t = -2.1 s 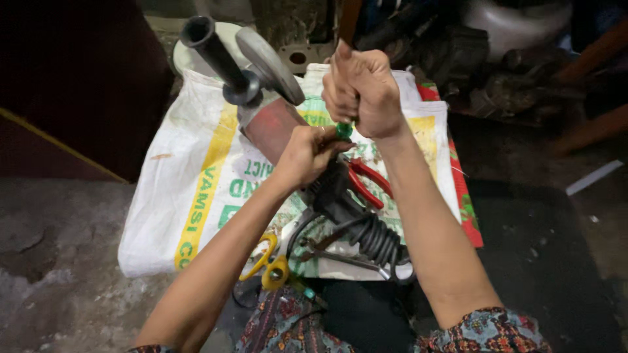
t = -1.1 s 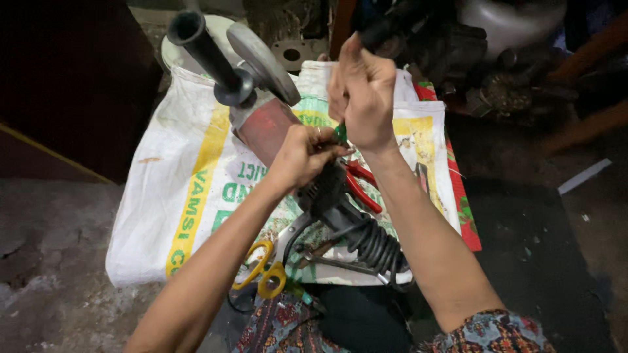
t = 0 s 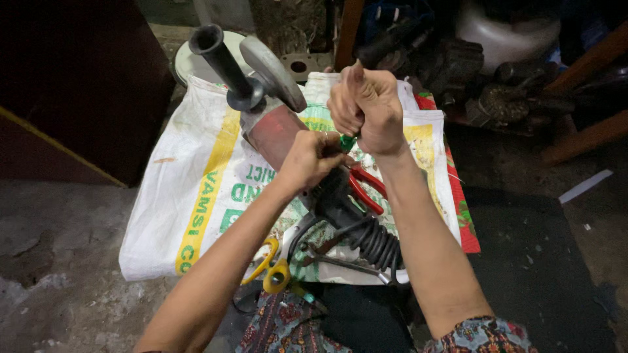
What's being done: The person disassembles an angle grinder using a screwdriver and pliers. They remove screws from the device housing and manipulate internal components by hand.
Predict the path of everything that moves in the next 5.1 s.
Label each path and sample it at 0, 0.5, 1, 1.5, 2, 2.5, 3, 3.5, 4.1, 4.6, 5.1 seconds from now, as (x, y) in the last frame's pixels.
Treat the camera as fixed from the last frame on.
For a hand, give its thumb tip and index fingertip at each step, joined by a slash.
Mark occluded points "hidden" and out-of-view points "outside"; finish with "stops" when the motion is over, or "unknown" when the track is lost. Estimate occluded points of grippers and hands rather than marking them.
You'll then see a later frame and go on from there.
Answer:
green-handled screwdriver: (346, 141) (346, 135) (358, 134) (359, 137) (361, 139) (344, 137) (355, 127) (378, 127) (358, 131) (367, 134) (351, 133)
left hand: (347, 159)/(344, 153) (348, 160)/(339, 153) (351, 158)/(351, 154) (348, 161)/(353, 159) (355, 160)/(357, 158) (357, 161)/(365, 154) (371, 134)/(377, 130) (384, 153)/(393, 127) (375, 147)/(376, 127) (377, 152)/(378, 136) (374, 132)/(371, 120)
right hand: (359, 74)/(355, 117) (339, 80)/(335, 111) (386, 69)/(369, 104) (386, 62)/(374, 104) (395, 63)/(383, 105) (335, 79)/(336, 116) (372, 57)/(362, 96) (419, 49)/(400, 91) (367, 59)/(364, 102) (374, 67)/(373, 107) (363, 61)/(356, 109)

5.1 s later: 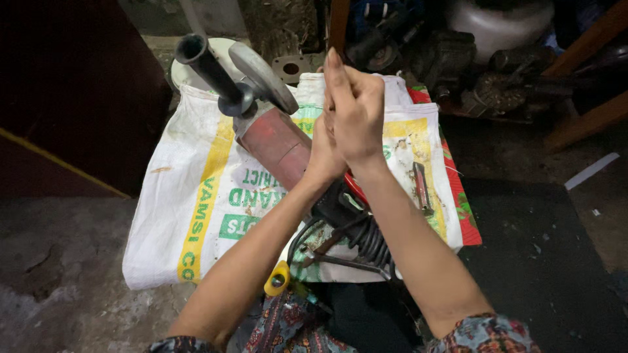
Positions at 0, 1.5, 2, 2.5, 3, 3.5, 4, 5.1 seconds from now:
left hand: (363, 130)/(359, 118) (357, 151)/(364, 137) (357, 138)/(353, 117) (371, 139)/(365, 106) (359, 147)/(363, 133) (371, 136)/(363, 111) (365, 161)/(361, 151) (354, 153)/(353, 147)
right hand: (339, 61)/(337, 108) (319, 64)/(343, 106) (312, 77)/(324, 116) (336, 56)/(346, 104) (311, 86)/(334, 121) (336, 68)/(342, 110) (328, 86)/(358, 116) (306, 74)/(335, 112)

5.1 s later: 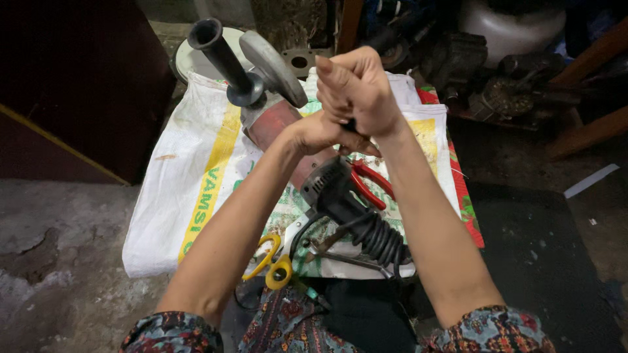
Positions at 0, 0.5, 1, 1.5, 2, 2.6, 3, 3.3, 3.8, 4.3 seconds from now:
green-handled screwdriver: (349, 125) (350, 127) (358, 128) (350, 125) (346, 139) (359, 122) (357, 124) (353, 128) (350, 123) (358, 132)
left hand: (363, 147)/(364, 141) (375, 125)/(372, 113) (373, 146)/(375, 133) (370, 123)/(372, 105) (359, 150)/(359, 145) (373, 133)/(381, 100) (369, 137)/(374, 107) (367, 136)/(370, 110) (367, 133)/(371, 117) (367, 162)/(369, 148)
right hand: (328, 61)/(353, 103) (339, 67)/(355, 105) (340, 68)/(364, 105) (330, 69)/(345, 105) (319, 96)/(348, 123) (357, 60)/(360, 101) (360, 66)/(359, 107) (347, 66)/(352, 108) (353, 52)/(348, 99) (353, 60)/(359, 106)

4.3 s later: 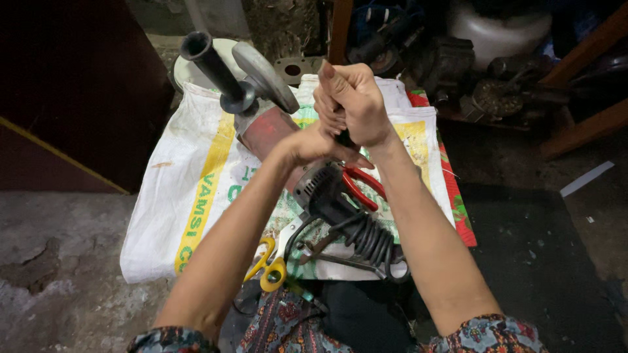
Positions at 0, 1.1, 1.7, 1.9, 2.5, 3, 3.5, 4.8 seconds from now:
green-handled screwdriver: (343, 135) (340, 130) (344, 136) (349, 128) (344, 126) (335, 135) (335, 146) (347, 132)
left hand: (357, 164)/(357, 150) (358, 142)/(365, 122) (349, 164)/(356, 155) (372, 149)/(371, 130) (369, 127)/(362, 106) (347, 162)/(357, 146) (353, 169)/(359, 153) (357, 129)/(359, 113)
right hand: (331, 67)/(340, 110) (332, 61)/(332, 103) (331, 73)/(350, 110) (344, 64)/(365, 102) (344, 66)/(347, 104) (317, 76)/(333, 119) (310, 110)/(339, 134) (346, 65)/(357, 112)

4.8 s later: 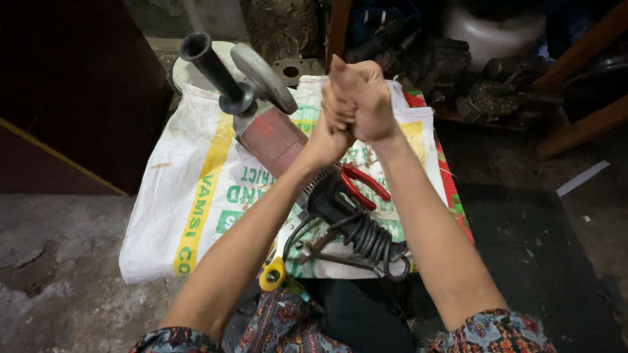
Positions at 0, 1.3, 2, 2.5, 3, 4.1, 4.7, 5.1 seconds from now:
green-handled screwdriver: (346, 128) (332, 125) (344, 125) (336, 122) (331, 128) (347, 126) (334, 122) (340, 127)
left hand: (357, 126)/(358, 110) (356, 125)/(349, 105) (364, 141)/(362, 140) (362, 120)/(359, 108) (355, 137)/(356, 120) (366, 129)/(366, 121) (352, 123)/(355, 114) (356, 124)/(356, 114)
right hand: (345, 61)/(357, 108) (309, 71)/(322, 110) (330, 54)/(350, 98) (327, 61)/(337, 99) (315, 63)/(327, 106) (352, 61)/(358, 107) (310, 70)/(334, 105) (315, 79)/(330, 108)

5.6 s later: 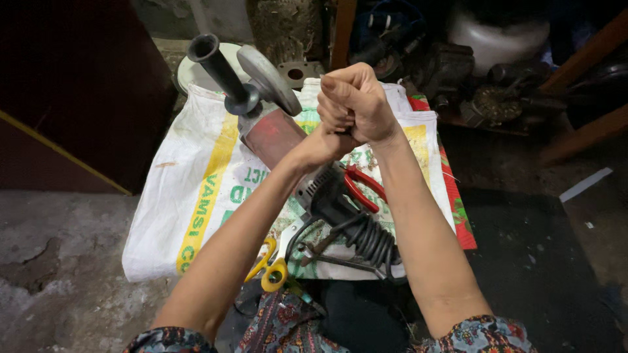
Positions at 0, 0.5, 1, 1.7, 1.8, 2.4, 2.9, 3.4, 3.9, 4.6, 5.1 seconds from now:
green-handled screwdriver: (346, 130) (348, 136) (321, 130) (303, 134) (302, 134) (301, 131) (306, 124) (309, 117) (310, 120) (314, 121) (301, 127)
left hand: (351, 142)/(347, 145) (367, 137)/(366, 126) (337, 144)/(338, 135) (324, 150)/(330, 144) (320, 152)/(319, 148) (322, 150)/(312, 147) (328, 137)/(318, 136) (331, 129)/(323, 123) (330, 133)/(326, 121) (331, 134)/(333, 107) (315, 154)/(339, 124)
right hand: (329, 81)/(351, 111) (354, 74)/(354, 114) (314, 67)/(311, 115) (280, 80)/(287, 115) (274, 84)/(288, 115) (278, 74)/(286, 108) (289, 55)/(292, 93) (294, 44)/(296, 83) (299, 47)/(299, 85) (314, 45)/(309, 81) (269, 58)/(278, 93)

